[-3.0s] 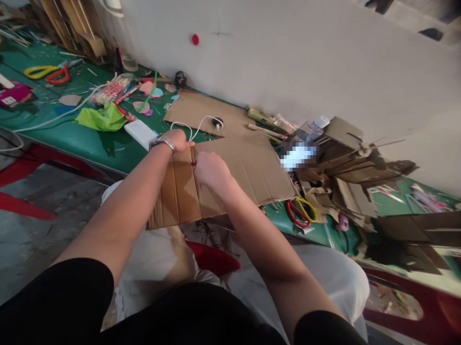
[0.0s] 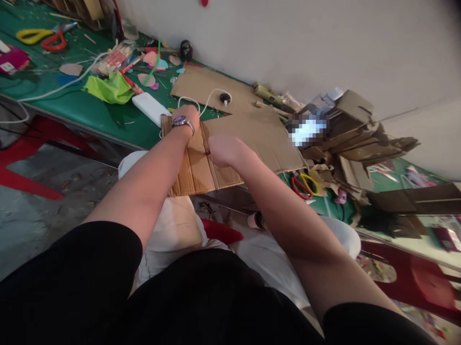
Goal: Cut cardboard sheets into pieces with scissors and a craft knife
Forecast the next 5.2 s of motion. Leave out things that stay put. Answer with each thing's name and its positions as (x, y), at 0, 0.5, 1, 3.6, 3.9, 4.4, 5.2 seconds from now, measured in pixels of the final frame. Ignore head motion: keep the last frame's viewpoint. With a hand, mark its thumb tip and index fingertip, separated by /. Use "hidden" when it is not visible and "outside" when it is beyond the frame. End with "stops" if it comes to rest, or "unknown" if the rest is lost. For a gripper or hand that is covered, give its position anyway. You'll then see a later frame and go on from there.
brown cardboard sheet: (234, 151) (234, 150) (232, 150) (231, 148) (244, 145) (244, 146) (308, 121)
red-handled craft knife: (209, 150) (212, 160) (214, 174) (333, 180) stops
left hand: (201, 112)/(193, 116) (202, 112)/(193, 116) (200, 113)/(193, 115) (201, 69)/(202, 84) (202, 59)/(209, 76) unknown
right hand: (213, 154)/(210, 151) (216, 161)/(212, 157) (220, 173)/(215, 171) (297, 173)/(298, 152) (282, 171)/(287, 149) (291, 169)/(287, 150) (309, 167)/(296, 167)

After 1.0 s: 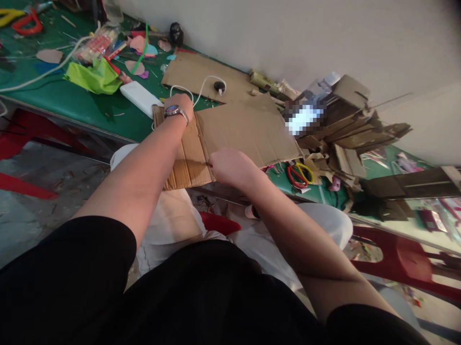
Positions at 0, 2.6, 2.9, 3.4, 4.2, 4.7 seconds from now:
brown cardboard sheet: (229, 141) (228, 138) (240, 134) (240, 136) (306, 106) (289, 106)
red-handled craft knife: (210, 165) (329, 168) stops
left hand: (195, 103)/(188, 106) (193, 52)/(194, 68) (193, 39)/(202, 58) unknown
right hand: (216, 164)/(212, 163) (294, 161)/(295, 140) (279, 160)/(284, 136) (288, 157)/(284, 138) (306, 154)/(294, 155) (276, 185)/(263, 176)

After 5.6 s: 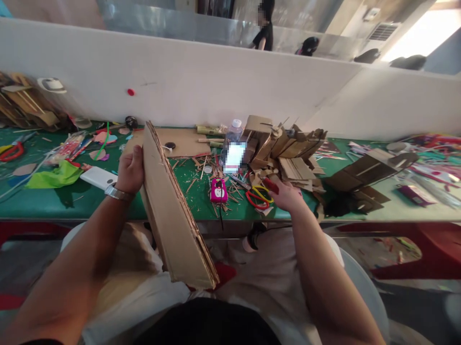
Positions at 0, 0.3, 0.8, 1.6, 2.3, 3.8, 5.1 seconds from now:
brown cardboard sheet: (175, 211) (171, 206) (179, 197) (173, 189) (172, 187) (178, 199) (180, 208)
red-handled craft knife: (269, 184) (270, 183) (264, 185) (254, 206) (249, 202) (252, 205) (253, 205)
left hand: (139, 141)/(144, 166) (137, 142)/(145, 165) (138, 148)/(136, 165) (142, 147)/(135, 167) (143, 149)/(134, 167) (150, 156)/(142, 171) (155, 160)/(150, 173)
right hand: (271, 190)/(272, 181) (271, 188)/(274, 179) (270, 184)/(256, 179) (253, 210)/(244, 205) (249, 211)/(244, 197) stops

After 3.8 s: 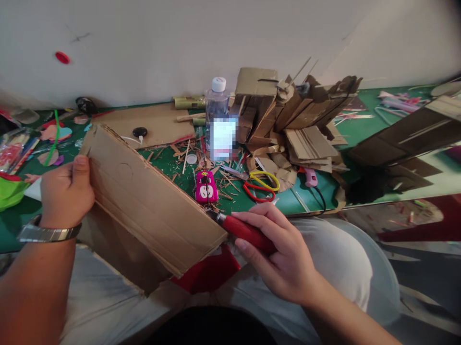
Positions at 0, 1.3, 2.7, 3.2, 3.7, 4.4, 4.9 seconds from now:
brown cardboard sheet: (148, 211) (154, 221) (155, 221) (156, 223) (145, 207) stops
red-handled craft knife: (241, 230) (242, 231) (241, 233) (238, 230) (247, 213) (258, 230) (262, 235)
left hand: (85, 160)/(76, 187) (101, 163)/(95, 185) (104, 163)/(101, 183) (106, 163)/(102, 184) (83, 157)/(84, 182) (79, 160)/(75, 192) (79, 159)/(75, 191)
right hand: (239, 238)/(232, 216) (238, 237)/(231, 217) (236, 240)/(230, 221) (234, 239)/(228, 218) (246, 225)/(240, 208) (258, 237)/(248, 218) (263, 241)/(252, 222)

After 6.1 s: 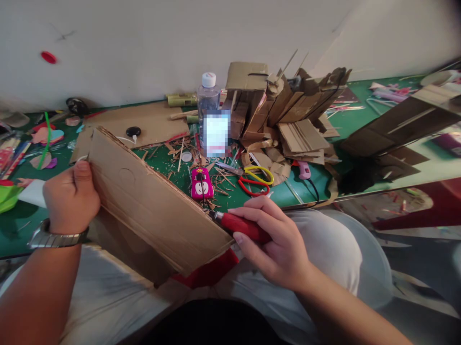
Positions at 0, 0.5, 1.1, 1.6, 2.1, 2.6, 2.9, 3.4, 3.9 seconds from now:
brown cardboard sheet: (151, 209) (163, 219) (140, 200) (137, 200) (145, 205) (144, 204) (146, 210) (147, 206) (163, 223)
left hand: (85, 166)/(80, 192) (104, 169)/(99, 191) (62, 161)/(63, 194) (58, 161)/(61, 194) (71, 165)/(70, 195) (72, 166)/(67, 197) (79, 166)/(74, 194) (79, 166)/(76, 193) (98, 169)/(93, 194)
right hand: (237, 231)/(229, 214) (235, 226)/(232, 207) (243, 229)/(235, 213) (247, 232)/(237, 216) (239, 234)/(231, 217) (234, 228)/(227, 215) stops

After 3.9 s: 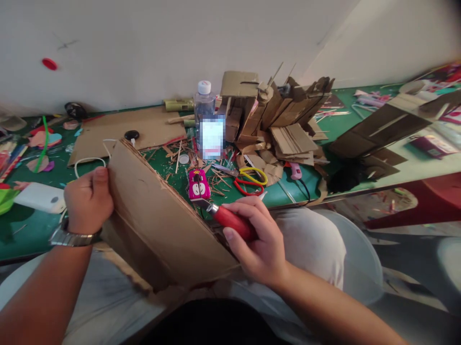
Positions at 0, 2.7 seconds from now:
red-handled craft knife: (228, 218) (254, 204)
right hand: (227, 224)/(223, 208) (245, 214)/(250, 188)

